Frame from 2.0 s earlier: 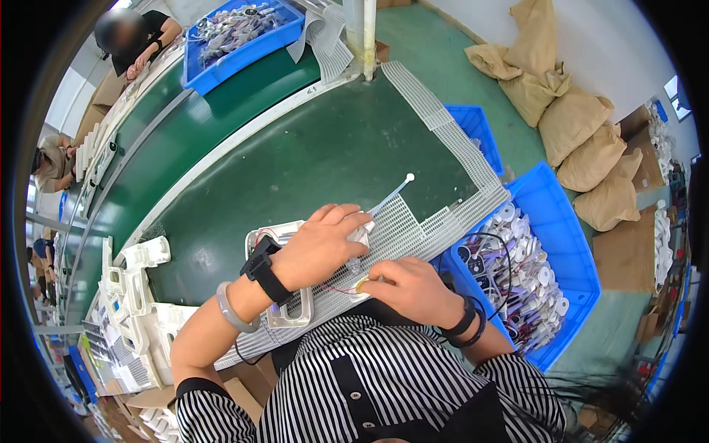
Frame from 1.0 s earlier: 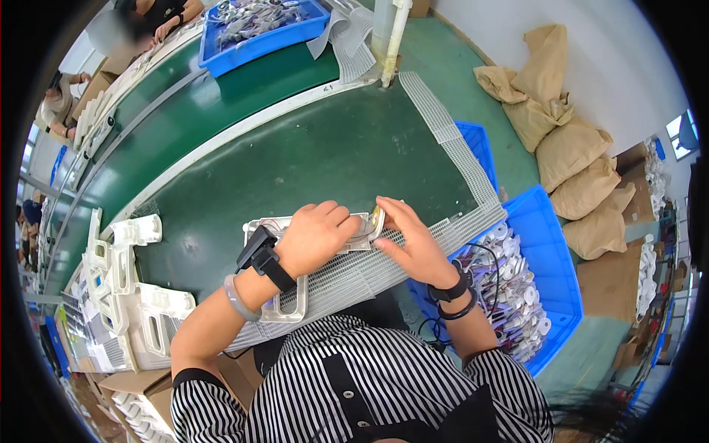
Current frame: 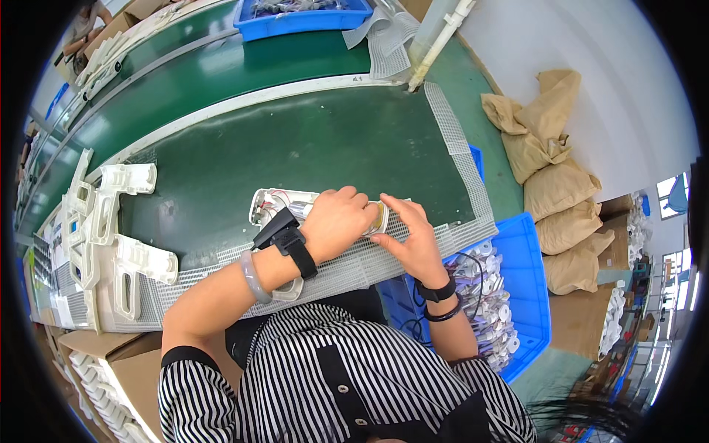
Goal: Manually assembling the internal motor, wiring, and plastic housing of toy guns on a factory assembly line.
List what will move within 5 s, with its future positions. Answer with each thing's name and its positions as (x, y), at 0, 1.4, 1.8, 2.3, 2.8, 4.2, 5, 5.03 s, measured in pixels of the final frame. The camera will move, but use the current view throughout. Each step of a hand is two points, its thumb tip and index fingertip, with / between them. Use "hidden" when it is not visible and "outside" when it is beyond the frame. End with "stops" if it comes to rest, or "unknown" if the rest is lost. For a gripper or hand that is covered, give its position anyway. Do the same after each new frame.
motor assembly with wires and tube: (332, 213) (324, 214) (318, 211) (305, 211) (306, 211) (320, 212) (305, 212) (304, 212)
left hand: (361, 221)/(364, 215) (298, 227)/(305, 205) (273, 225)/(291, 198) (283, 239)/(284, 218) (285, 235)/(283, 220) (341, 245)/(342, 234) (271, 205)/(275, 181) (272, 206)/(276, 183)
right hand: (373, 239)/(384, 196) (366, 241)/(372, 204) (353, 236)/(353, 227) (356, 230)/(352, 223) (351, 232)/(353, 229) (350, 225)/(350, 201) (342, 246)/(339, 218) (342, 246)/(338, 218)

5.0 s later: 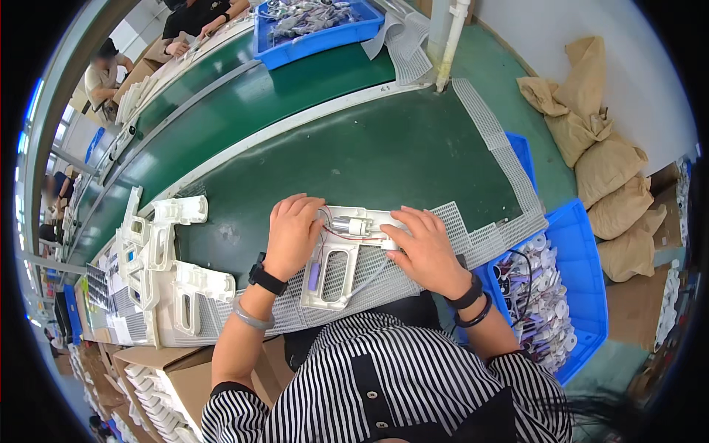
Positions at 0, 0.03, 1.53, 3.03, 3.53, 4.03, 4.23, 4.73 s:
white toy gun housing half: (346, 237) (345, 237) (349, 239) (234, 77) (243, 56) (194, 76) stops
motor assembly with wires and tube: (351, 226) (351, 226) (360, 220) (243, 77) (246, 58) hidden hidden hidden
white toy gun housing half: (172, 217) (172, 217) (172, 217) (172, 217) (172, 217) (172, 217) (176, 226) (207, 202)
left hand: (318, 222)/(319, 199) (320, 223)/(321, 201) (312, 314)/(308, 296) (234, 292)/(234, 293) (243, 245)/(243, 246) (241, 280)/(241, 280) (244, 309)/(243, 308) (236, 303)/(222, 294)
right hand: (390, 255)/(384, 228) (390, 255)/(384, 229) (357, 211)/(367, 211) (251, 69)/(250, 75) (255, 52)/(257, 55) (197, 141)/(211, 139) (215, 223)/(223, 202) (275, 196)/(277, 195)

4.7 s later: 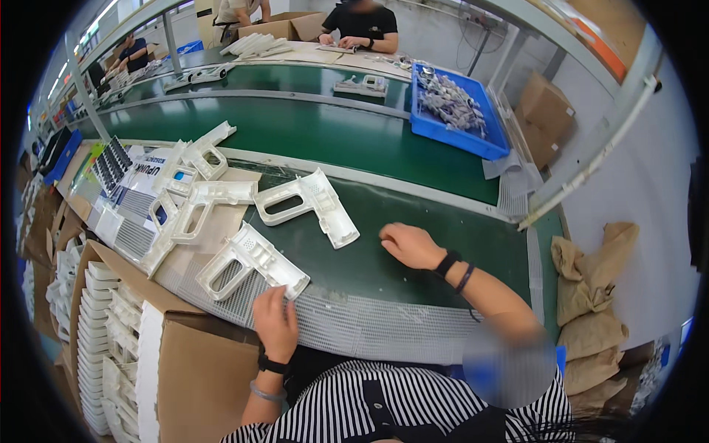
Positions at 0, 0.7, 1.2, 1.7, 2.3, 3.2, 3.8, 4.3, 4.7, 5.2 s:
white toy gun housing half: (318, 203) (421, 285) (428, 282) (403, 279) (412, 280) (428, 293) stops
motor assembly with wires and tube: hidden hidden hidden hidden outside (595, 336) (480, 305) (490, 314) (504, 314) (502, 316)
left hand: (290, 304)/(284, 289) (374, 339)/(377, 306) (394, 338)/(410, 318) (346, 321)/(379, 302) (394, 335)/(412, 317) (478, 342)/(486, 325) (457, 250)/(465, 247) (492, 260)/(495, 245) (510, 260)/(510, 251) (543, 317)/(543, 293)
right hand: (384, 241)/(383, 242) (385, 354)/(378, 339) (518, 337)/(520, 320) outside (488, 440)/outside (597, 340)/(606, 327) (475, 340)/(493, 310) (482, 352)/(490, 320) (490, 366)/(501, 314) (482, 346)/(464, 306)

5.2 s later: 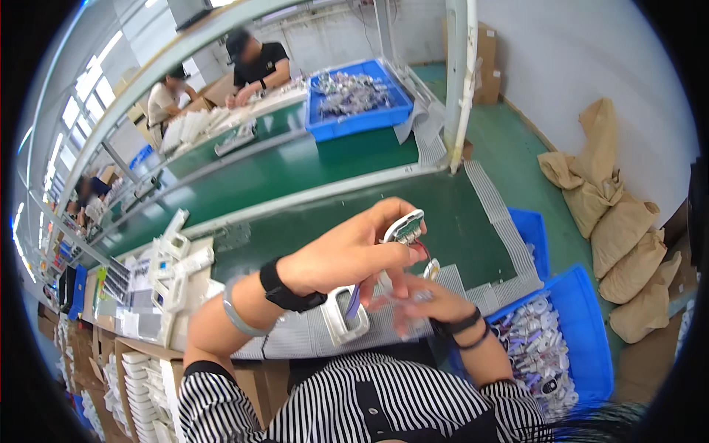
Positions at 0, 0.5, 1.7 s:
motor assembly with wires and tube: (397, 271) (382, 272) (368, 277)
left hand: (413, 258)/(420, 228) (344, 303)/(344, 277) (325, 283)/(315, 284)
right hand: (404, 309)/(381, 273) (410, 266)/(398, 228) (399, 278)/(403, 267)

